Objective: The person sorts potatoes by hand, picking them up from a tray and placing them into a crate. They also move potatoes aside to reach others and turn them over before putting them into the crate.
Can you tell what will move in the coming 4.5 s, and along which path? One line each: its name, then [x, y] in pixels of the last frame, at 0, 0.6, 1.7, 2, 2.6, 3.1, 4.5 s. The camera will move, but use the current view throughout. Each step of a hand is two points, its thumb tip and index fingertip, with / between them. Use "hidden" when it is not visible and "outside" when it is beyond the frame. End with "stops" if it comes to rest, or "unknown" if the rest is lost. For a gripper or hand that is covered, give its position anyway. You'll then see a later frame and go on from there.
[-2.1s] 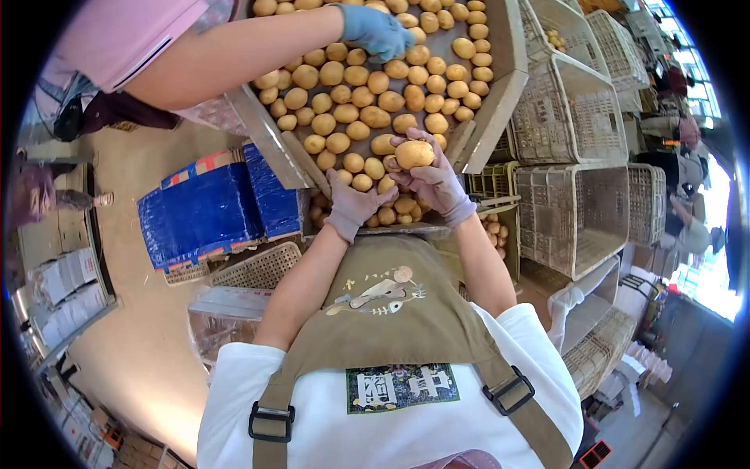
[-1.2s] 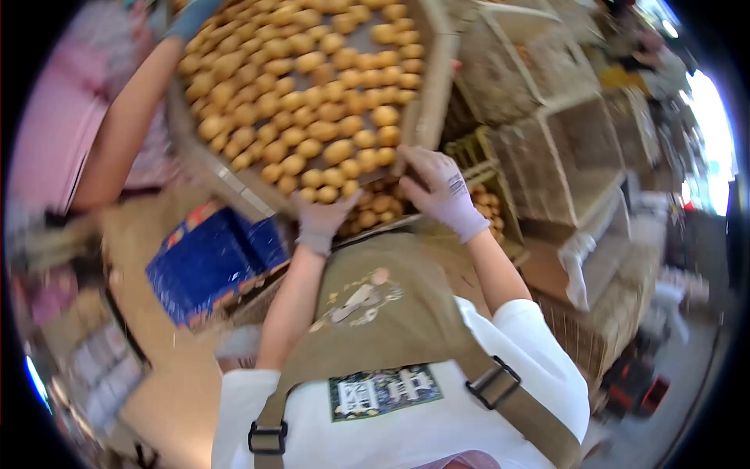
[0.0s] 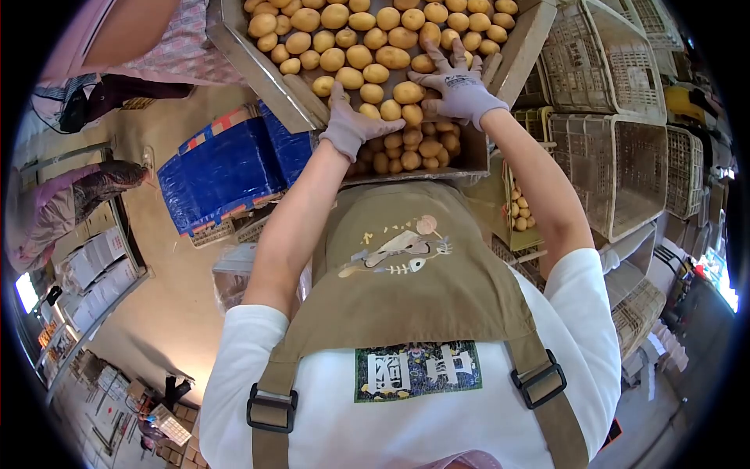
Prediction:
plastic-lined cardboard box: [410, 150] [410, 150] [410, 150] [410, 150] [410, 150] [410, 150] [401, 133]
left hand: [336, 84]/[372, 90] [347, 103]/[384, 97] [339, 105]/[379, 96] [348, 102]/[392, 96] [349, 99]/[397, 93] [363, 106]/[389, 100] [379, 187]/[380, 180]
right hand: [427, 104]/[417, 77] [410, 85]/[404, 57] [407, 122]/[398, 90] [405, 38]/[408, 26] [441, 54]/[422, 46] [415, 87]/[421, 70] [378, 105]/[365, 71]

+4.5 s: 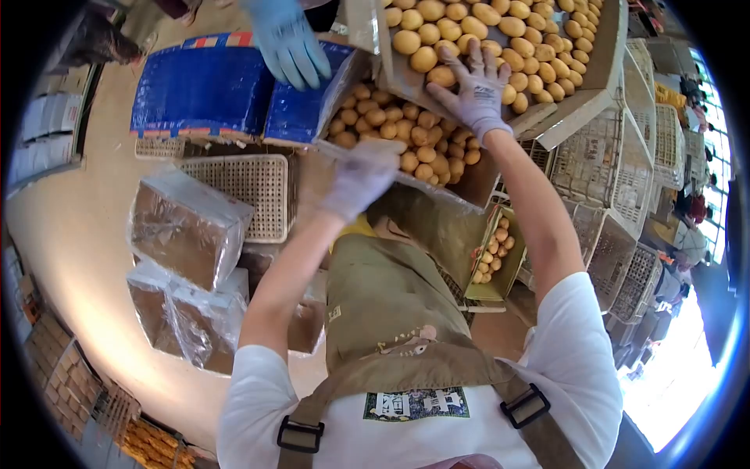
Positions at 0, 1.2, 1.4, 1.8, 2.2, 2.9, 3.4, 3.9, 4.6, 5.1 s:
plastic-lined cardboard box: [404, 138] [174, 74] stops
plastic-lined cardboard box: [187, 229] [187, 229] [183, 230] [191, 228] [215, 216] [313, 166] [371, 133] stops
left hand: [391, 160]/[395, 154] [378, 169]/[379, 154] [234, 218]/[203, 210] [234, 201]/[227, 214] [243, 234]/[241, 236] [252, 248]/[264, 236] [299, 122]/[307, 117] [170, 69]/[165, 64] [177, 60]/[180, 52] unknown

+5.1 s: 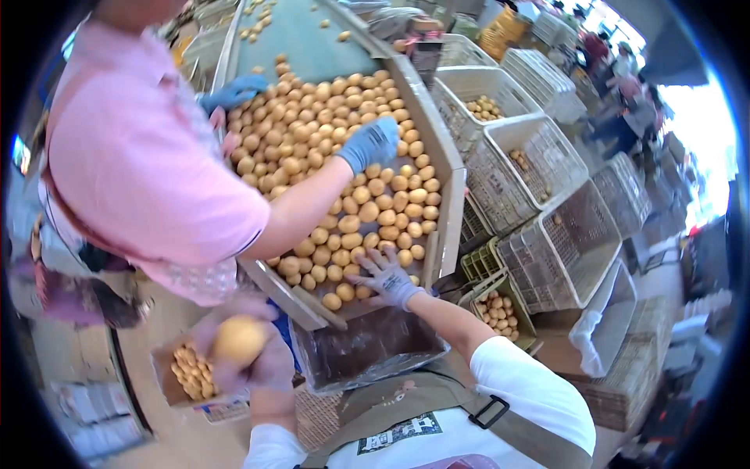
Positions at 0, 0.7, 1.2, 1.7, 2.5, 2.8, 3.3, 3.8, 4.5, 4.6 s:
plastic-lined cardboard box: [369, 348] [369, 348] [369, 348] [369, 348] [388, 330] stops
yellow potato: hidden hidden hidden hidden hidden hidden hidden [392, 283] [495, 300] hidden
left hand: [265, 336]/[242, 339] [375, 354]/[373, 346] [351, 302]/[372, 302] [335, 296]/[368, 277] [340, 303]/[370, 286] [341, 301]/[374, 283] [339, 300]/[368, 282] stops
right hand: [367, 300]/[349, 276] [364, 301]/[348, 275] [361, 300]/[345, 278] [372, 310]/[360, 293] [436, 333]/[428, 332] [404, 295]/[392, 282] [378, 275]/[374, 265] [388, 295]/[385, 269] [488, 304]/[498, 287] [489, 289]/[492, 272]

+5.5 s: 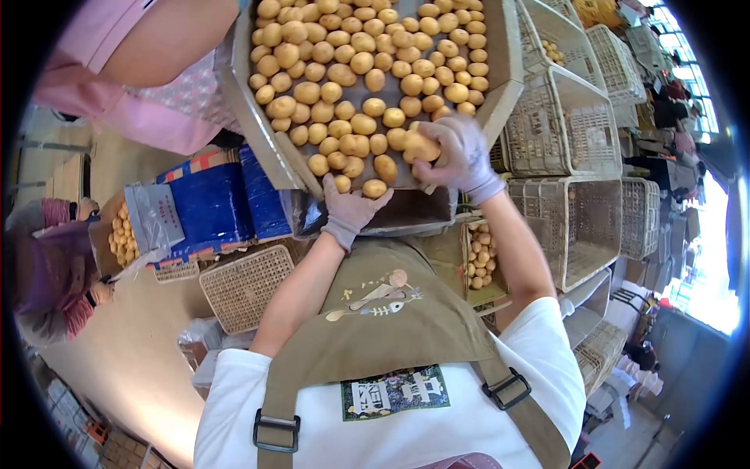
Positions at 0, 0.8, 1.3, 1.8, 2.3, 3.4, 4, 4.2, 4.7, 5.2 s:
yellow potato: hidden hidden hidden hidden hidden hidden [424, 94] [430, 110] [451, 130] [492, 202]
right hand: [423, 154]/[425, 128] [388, 189]/[381, 169] [397, 180]/[387, 159] [361, 185]/[354, 177] [503, 142]/[503, 126] [491, 234]/[502, 221] [403, 103]/[422, 90] [433, 118]/[437, 98] [433, 139]/[459, 117] [475, 204]/[500, 187]

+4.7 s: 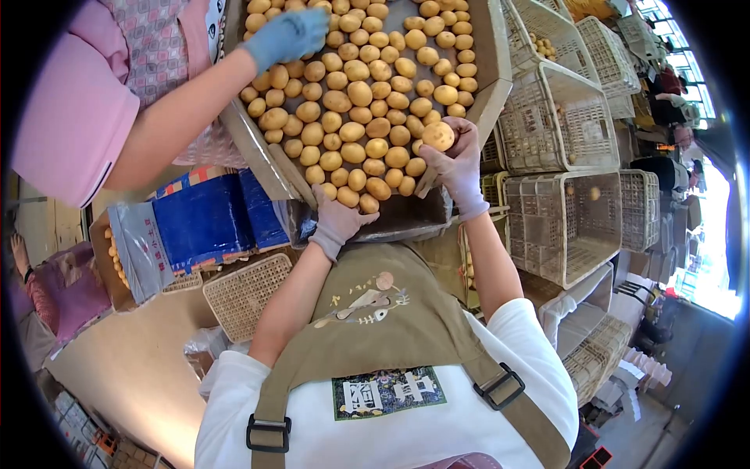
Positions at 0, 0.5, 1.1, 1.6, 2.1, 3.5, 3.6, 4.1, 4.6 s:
yellow potato: [438, 136] [484, 204] hidden hidden hidden hidden hidden hidden hidden
left hand: [316, 180]/[355, 172] [323, 180]/[355, 171] [334, 192]/[344, 184] [314, 183]/[341, 180] [317, 182]/[350, 172] [342, 187]/[352, 181] [340, 183]/[354, 180] [314, 180]/[354, 171] [340, 183]/[356, 177]
right hand: [420, 146]/[446, 122] [468, 208]/[492, 189] [390, 175]/[390, 151] [394, 169]/[392, 151] [398, 120]/[392, 100] [397, 164]/[394, 155] [413, 134]/[408, 123] [511, 117]/[514, 99] [375, 161]/[365, 144]

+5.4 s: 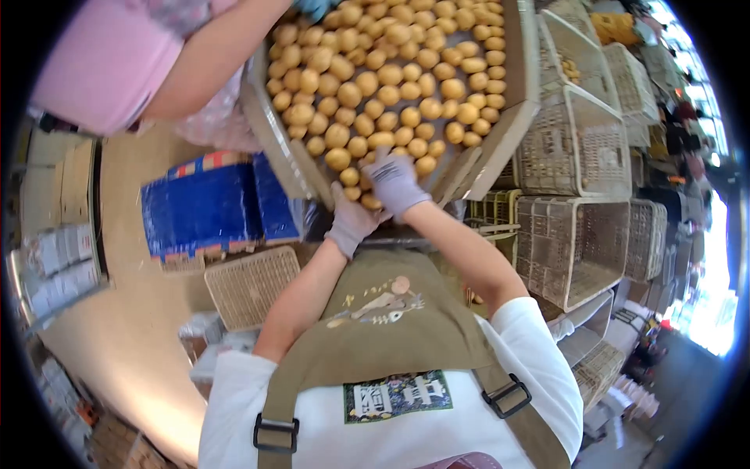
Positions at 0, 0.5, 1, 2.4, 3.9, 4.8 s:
left hand: [331, 179]/[374, 169] [338, 175]/[376, 167] [342, 177]/[373, 167] [331, 179]/[367, 171] [354, 182]/[373, 171] [328, 178]/[370, 174]
right hand: [378, 181]/[369, 165] [606, 150]/[654, 140] [417, 198]/[413, 173] [406, 190]/[404, 161] [469, 153]/[445, 138] [441, 163]/[420, 158]

